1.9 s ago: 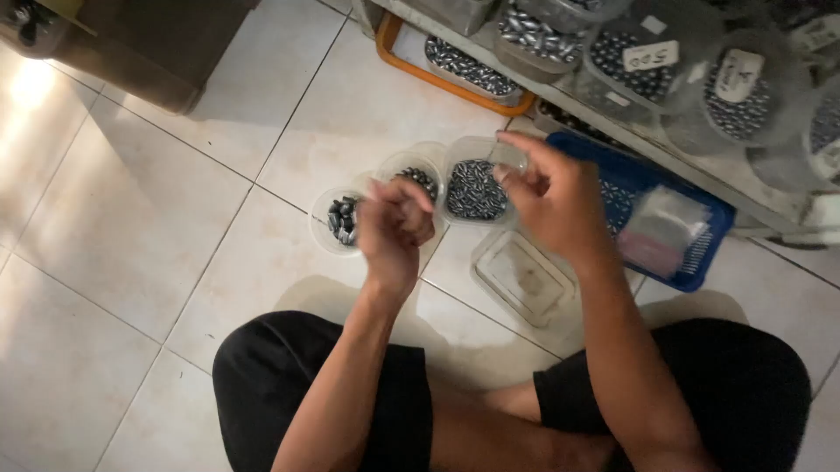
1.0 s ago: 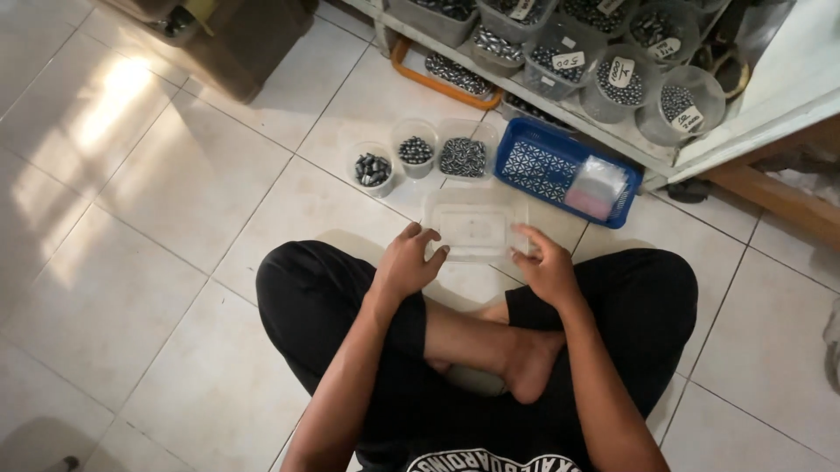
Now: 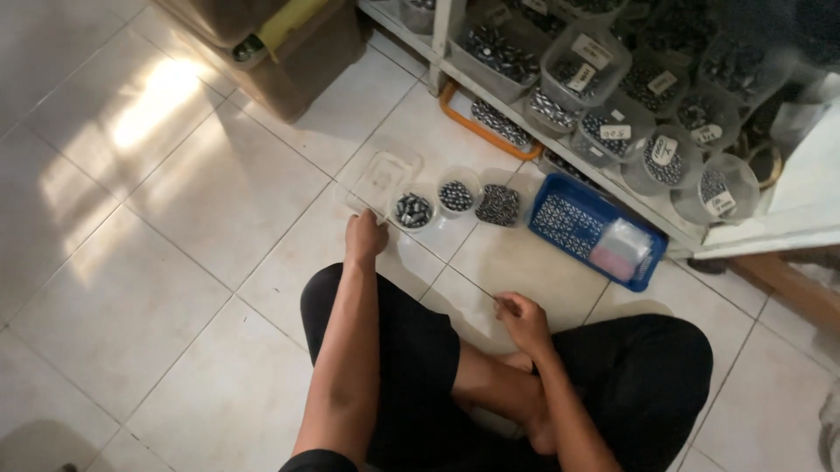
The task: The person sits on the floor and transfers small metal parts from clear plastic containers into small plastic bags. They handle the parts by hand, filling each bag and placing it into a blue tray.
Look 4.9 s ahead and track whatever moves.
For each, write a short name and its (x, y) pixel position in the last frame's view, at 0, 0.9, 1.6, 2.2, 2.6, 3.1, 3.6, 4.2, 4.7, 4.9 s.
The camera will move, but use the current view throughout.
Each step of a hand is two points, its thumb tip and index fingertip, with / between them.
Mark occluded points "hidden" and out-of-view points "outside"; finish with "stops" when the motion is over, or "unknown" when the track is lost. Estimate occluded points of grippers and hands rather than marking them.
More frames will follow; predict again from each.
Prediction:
clear cup of large metal parts: (413, 211) (413, 211) (413, 211) (413, 211) (413, 211) (413, 211) (413, 211) (412, 212) (480, 260) (505, 267)
small clear plastic bag: hidden hidden (618, 262) (595, 278) (549, 317) (487, 317) (439, 276) (385, 256) (448, 268) (478, 272)
left hand: (386, 225)/(373, 219) (525, 300)/(537, 267) (565, 314)/(571, 269) (589, 294)/(592, 269) (541, 315)/(546, 299) (493, 348)/(483, 281) (449, 287)/(439, 256) (401, 259)/(387, 242) (458, 280)/(455, 266) (486, 288)/(482, 271)
right hand: (499, 304)/(496, 296) (586, 282)/(583, 272) (606, 269)/(601, 268) (604, 280)/(608, 273) (556, 329)/(557, 303) (493, 308)/(483, 308) (442, 290)/(431, 281) (411, 237)/(412, 231) (479, 286)/(484, 279) (505, 291)/(509, 287)

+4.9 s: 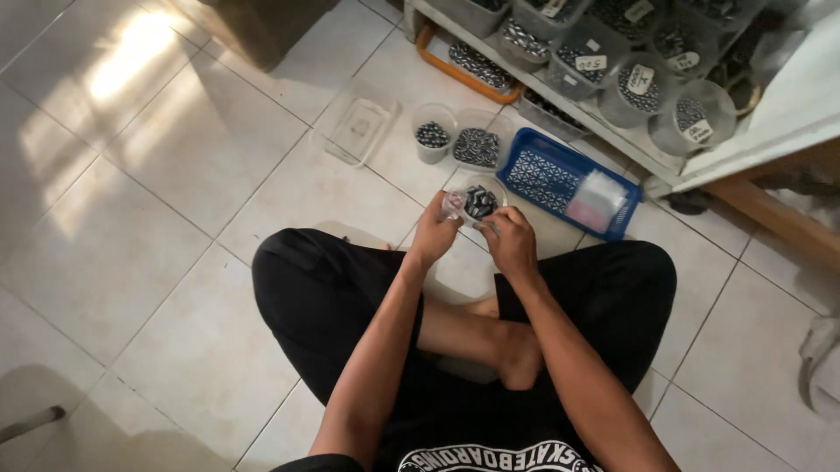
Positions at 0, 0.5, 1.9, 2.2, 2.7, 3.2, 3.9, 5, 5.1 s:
small clear plastic bag: (453, 205) (449, 212) (449, 202) (448, 199) (445, 195) (389, 184) (422, 184) (451, 194) (448, 196)
left hand: (461, 220)/(457, 204) (458, 222)/(449, 204) (443, 213)/(444, 193) (445, 211)/(443, 190) (445, 203)/(441, 185) (388, 182)/(388, 181) (433, 184)/(423, 174) (459, 198)/(453, 187) (457, 198)/(451, 188)
right hand: (480, 225)/(485, 221) (481, 195)/(476, 195) (477, 209)/(470, 203) (485, 211)/(476, 205) (455, 186)/(453, 169) (415, 172)/(422, 173) (429, 174)/(423, 165) (467, 184)/(467, 174) (483, 177)/(483, 169)

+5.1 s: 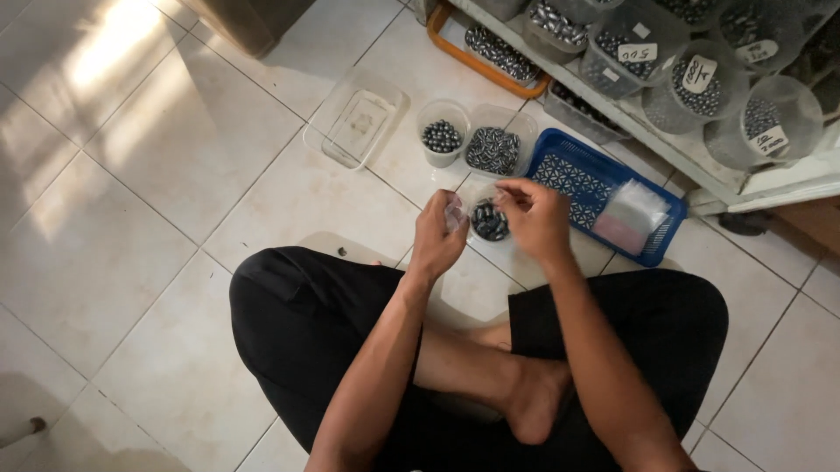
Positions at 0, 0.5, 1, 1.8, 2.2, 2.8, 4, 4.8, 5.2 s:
right hand: (496, 193)/(496, 183) (475, 220)/(479, 212) (473, 207)/(478, 192) (453, 220)/(454, 218) (456, 224)/(449, 216) (477, 219)/(475, 207) (485, 204)/(485, 194) (496, 226)/(480, 224) (480, 204)/(477, 191)

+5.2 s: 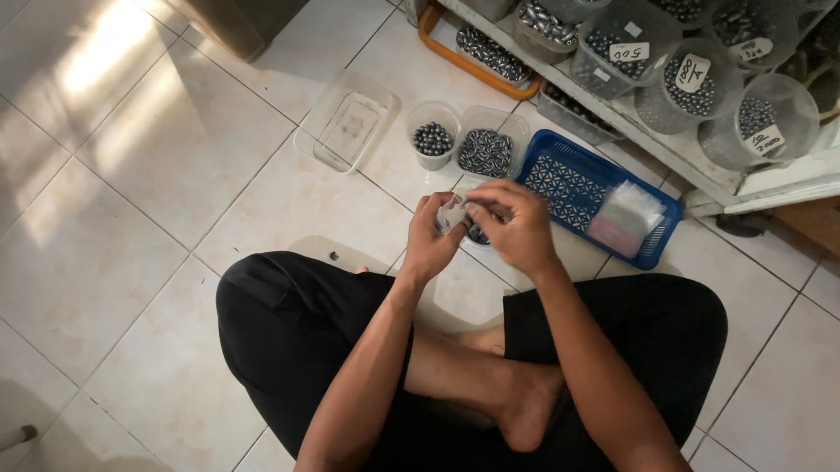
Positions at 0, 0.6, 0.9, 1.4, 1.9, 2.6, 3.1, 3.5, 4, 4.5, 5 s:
right hand: (468, 207)/(465, 194) (475, 233)/(468, 231) (473, 234)/(468, 233) (493, 191)/(494, 181) (476, 232)/(470, 232) (483, 202)/(475, 193) (477, 219)/(483, 208) (480, 220)/(480, 209) (480, 207)/(480, 205) (473, 211)/(462, 206) (493, 228)/(493, 232)

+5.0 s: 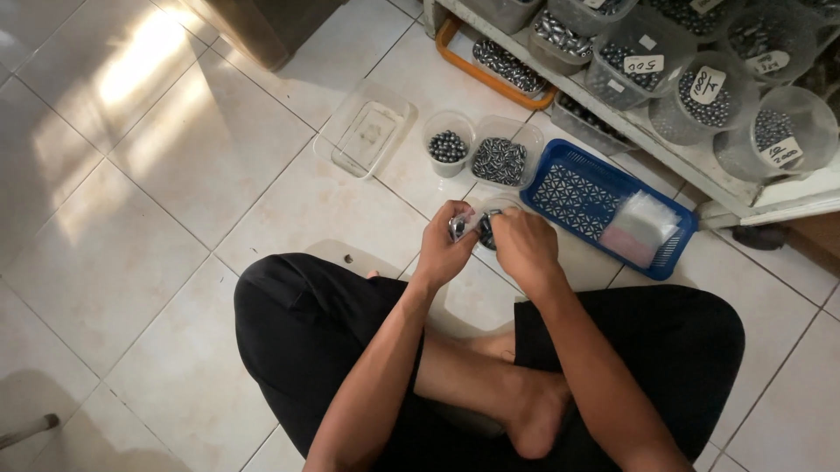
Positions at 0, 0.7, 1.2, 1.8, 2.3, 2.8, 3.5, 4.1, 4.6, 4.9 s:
left hand: (476, 232)/(470, 214) (479, 234)/(475, 214) (477, 231)/(469, 213) (463, 211)/(458, 212) (475, 219)/(467, 210) stops
right hand: (506, 234)/(505, 237) (509, 227)/(506, 235) (501, 202)/(495, 192) (496, 241)/(492, 247) (494, 228)/(484, 225) (498, 203)/(488, 195) (489, 240)/(484, 241) (474, 215)/(472, 201) (493, 231)/(485, 223) (491, 225)/(481, 220)

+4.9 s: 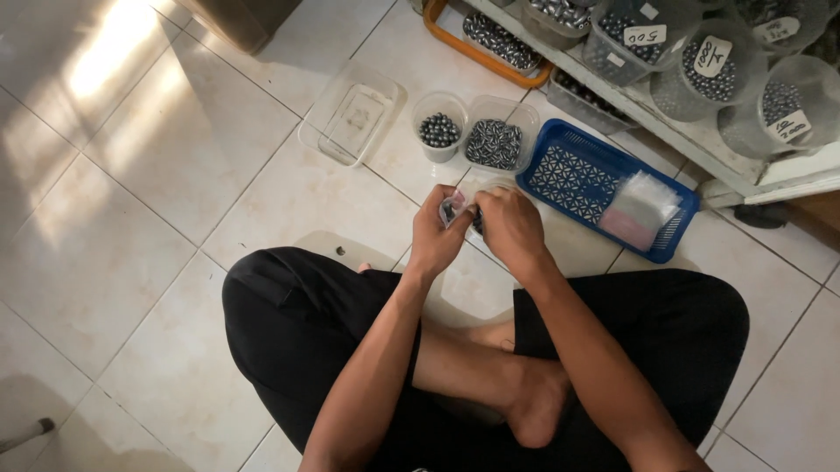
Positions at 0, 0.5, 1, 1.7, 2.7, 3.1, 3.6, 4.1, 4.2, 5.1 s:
right hand: (487, 212)/(476, 207) (472, 200)/(464, 182) (476, 213)/(476, 210) (477, 216)/(479, 219) (497, 215)/(490, 203) (478, 187)/(478, 180) (511, 213)/(501, 205) (497, 225)/(491, 212) (498, 226)/(494, 216) (480, 199)/(469, 187)

